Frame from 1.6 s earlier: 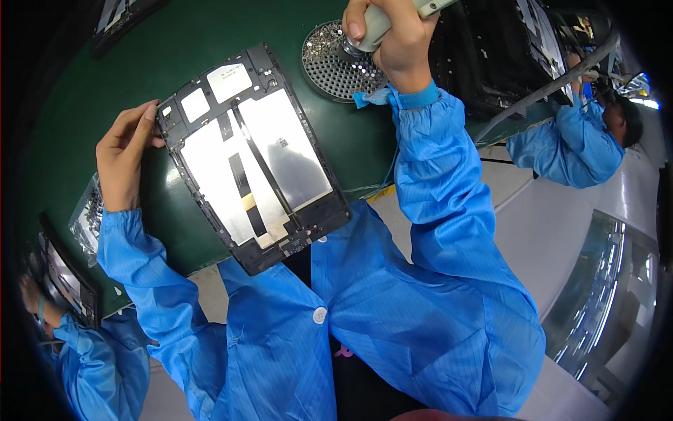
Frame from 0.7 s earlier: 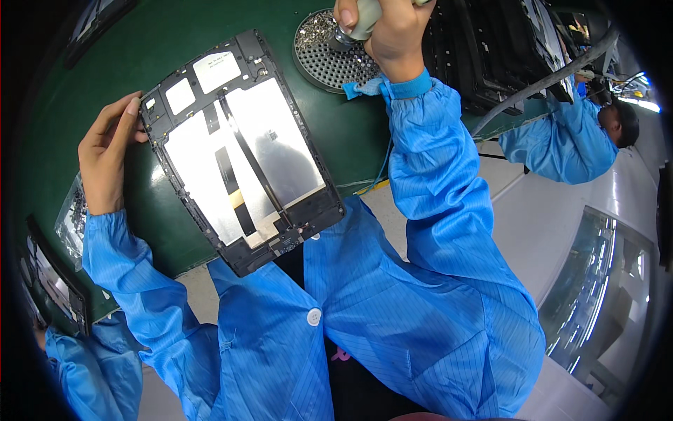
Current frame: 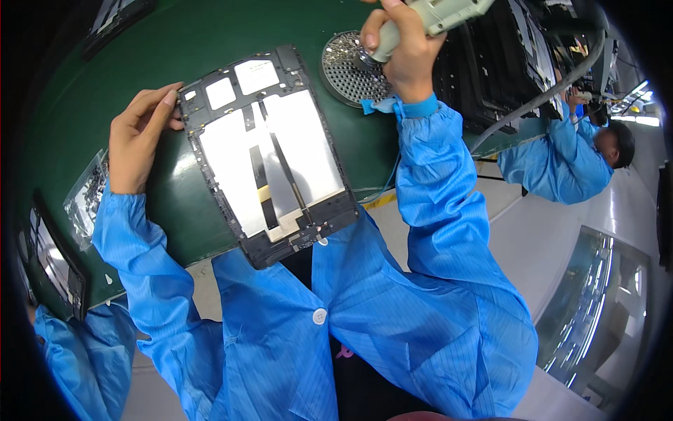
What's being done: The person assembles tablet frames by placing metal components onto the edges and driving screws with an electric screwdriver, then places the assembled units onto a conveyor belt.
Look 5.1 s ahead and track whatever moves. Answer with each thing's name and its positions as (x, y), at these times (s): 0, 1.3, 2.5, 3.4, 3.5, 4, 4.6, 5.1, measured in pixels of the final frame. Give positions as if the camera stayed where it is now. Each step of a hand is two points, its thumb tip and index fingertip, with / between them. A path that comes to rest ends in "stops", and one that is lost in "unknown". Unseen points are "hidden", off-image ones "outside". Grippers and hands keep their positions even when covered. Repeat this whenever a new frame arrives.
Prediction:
pale green electric screwdriver: (426, 19) (176, 85) (162, 74) (154, 12) outside outside outside outside
black tablet frame with silver panel: (267, 156) (267, 156) (267, 156) (267, 156) (267, 156) (238, 113) outside outside
left hand: (172, 97)/(181, 86) (187, 85)/(197, 80) (187, 89)/(195, 81) (196, 135)/(166, 135) (271, 197)/(206, 193) (207, 156)/(162, 124) outside outside
right hand: outside (129, 24)/(131, 35) (113, 44)/(120, 53) (108, 59)/(131, 52) (108, 42)/(130, 30) outside outside outside

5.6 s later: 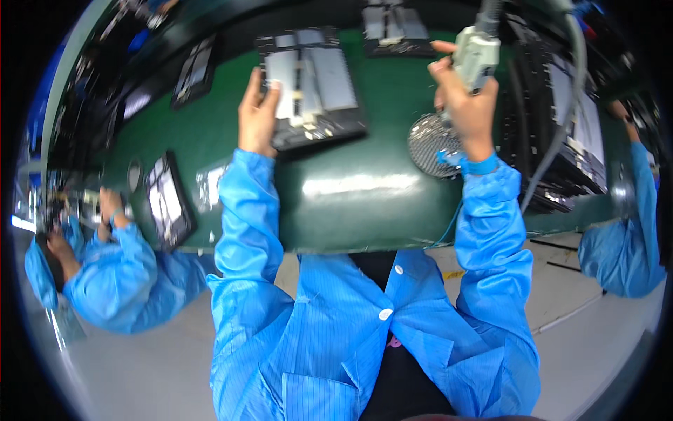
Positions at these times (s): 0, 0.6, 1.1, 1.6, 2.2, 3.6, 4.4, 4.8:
pale green electric screwdriver: (471, 65) (467, 77) (466, 78) (467, 76) (471, 82) (491, 110) (479, 122) (479, 119)
black tablet frame with silver panel: (310, 87) (358, 180) stops
small metal bracket: hidden hidden (253, 149) (305, 118) (316, 111) (312, 115) stops
left hand: (281, 85)/(262, 74) (242, 163)/(240, 157) (245, 152)/(242, 149) (299, 121)/(298, 121) (306, 113)/(305, 108) (302, 119)/(307, 113) stops
right hand: (434, 64)/(435, 49) (428, 77)/(424, 69) (428, 78)/(423, 69) (427, 79)/(421, 70) (430, 81)/(428, 70) (466, 89)/(452, 93) (463, 94)/(453, 100) (461, 96)/(455, 101)

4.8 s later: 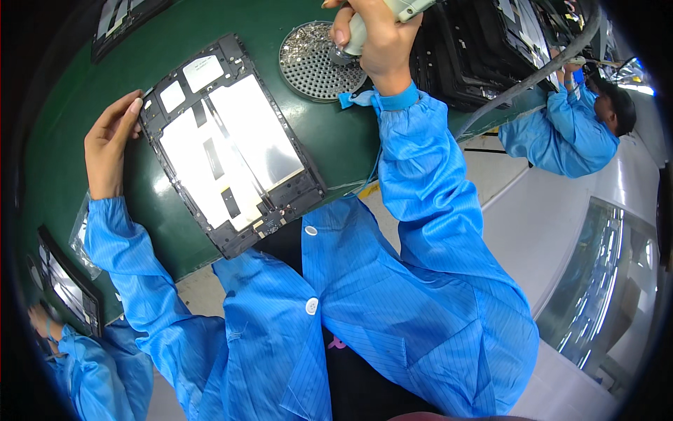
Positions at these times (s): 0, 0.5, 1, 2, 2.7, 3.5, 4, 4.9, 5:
pale green electric screwdriver: (381, 15) outside outside (117, 82) (114, 89) (110, 73) (117, 41) hidden hidden
small metal bracket: (147, 93) (152, 89) (160, 88) hidden hidden hidden (155, 88) hidden hidden
left hand: (136, 105)/(139, 95) (137, 103)/(144, 91) (144, 100)/(152, 89) (147, 97)/(155, 87) (146, 97)/(153, 87) (146, 104)/(152, 95) (142, 96)/(154, 86) (138, 103)/(139, 91) (141, 104)/(143, 93)
right hand: outside outside outside (83, 59)/(89, 68) (80, 69)/(87, 77) (70, 84)/(77, 83) unknown

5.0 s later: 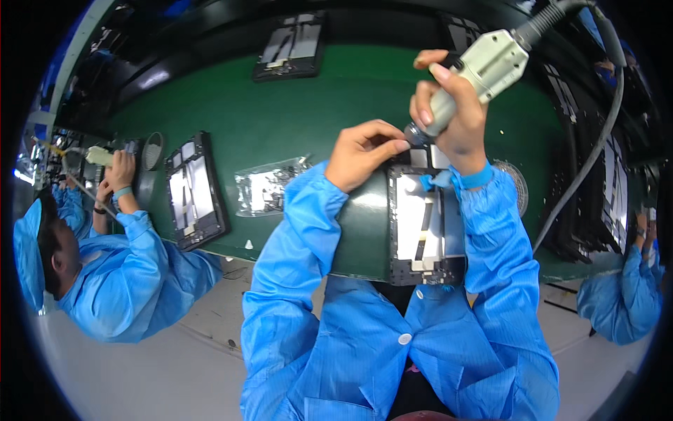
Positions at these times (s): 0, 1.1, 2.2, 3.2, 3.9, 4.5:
pale green electric screwdriver: (475, 76) (463, 105) (413, 114) (402, 131) (398, 132) (392, 113)
left hand: (401, 146)/(403, 139) (392, 128)/(408, 139) (386, 123)/(387, 124) (383, 133)/(384, 130) (383, 134)/(383, 130) (361, 118)/(364, 121)
right hand: (436, 68)/(421, 62) (455, 60)/(433, 49) (402, 71)/(398, 67) (392, 79)/(386, 83) (382, 83)/(381, 87) (370, 74)/(372, 89)

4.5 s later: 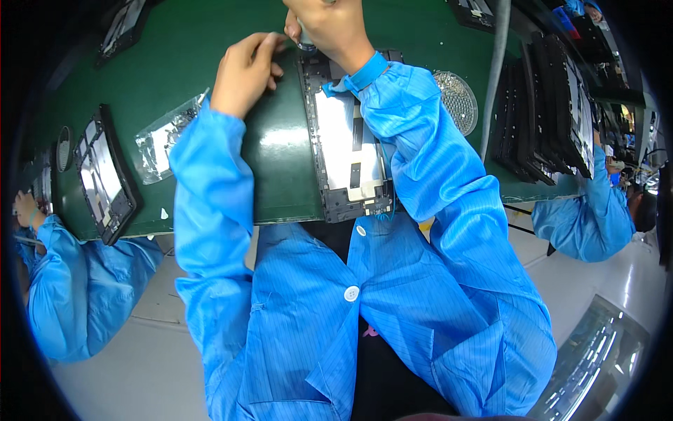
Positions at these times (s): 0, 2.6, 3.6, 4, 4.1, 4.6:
pale green electric screwdriver: (310, 23) (491, 42) (525, 66) (523, 63) (523, 61) (523, 71)
black tablet frame with silver panel: (122, 28) outside (362, 142) stops
left hand: (275, 39)/(281, 44) outside (206, 89)/(198, 92) (233, 60)/(233, 61) (263, 50)/(261, 51) (299, 56)/(301, 51)
right hand: outside (463, 49)/(463, 36) (493, 55)/(483, 33) (488, 55)/(479, 33) stops

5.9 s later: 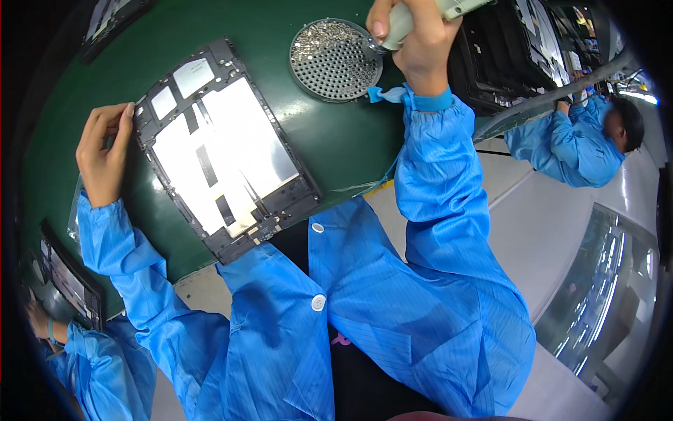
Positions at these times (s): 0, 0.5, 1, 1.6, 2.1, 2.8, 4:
pale green electric screwdriver: (421, 17) (383, 34) (387, 32) outside (125, 92) (123, 110) (121, 120)
left hand: (127, 111)/(125, 106) (124, 115)/(124, 105) (124, 114)/(125, 105) (129, 116)/(134, 107) (152, 106)/(159, 95) stops
right hand: outside outside outside outside (76, 66)/(81, 76) (73, 83)/(81, 89) (72, 96)/(76, 98)

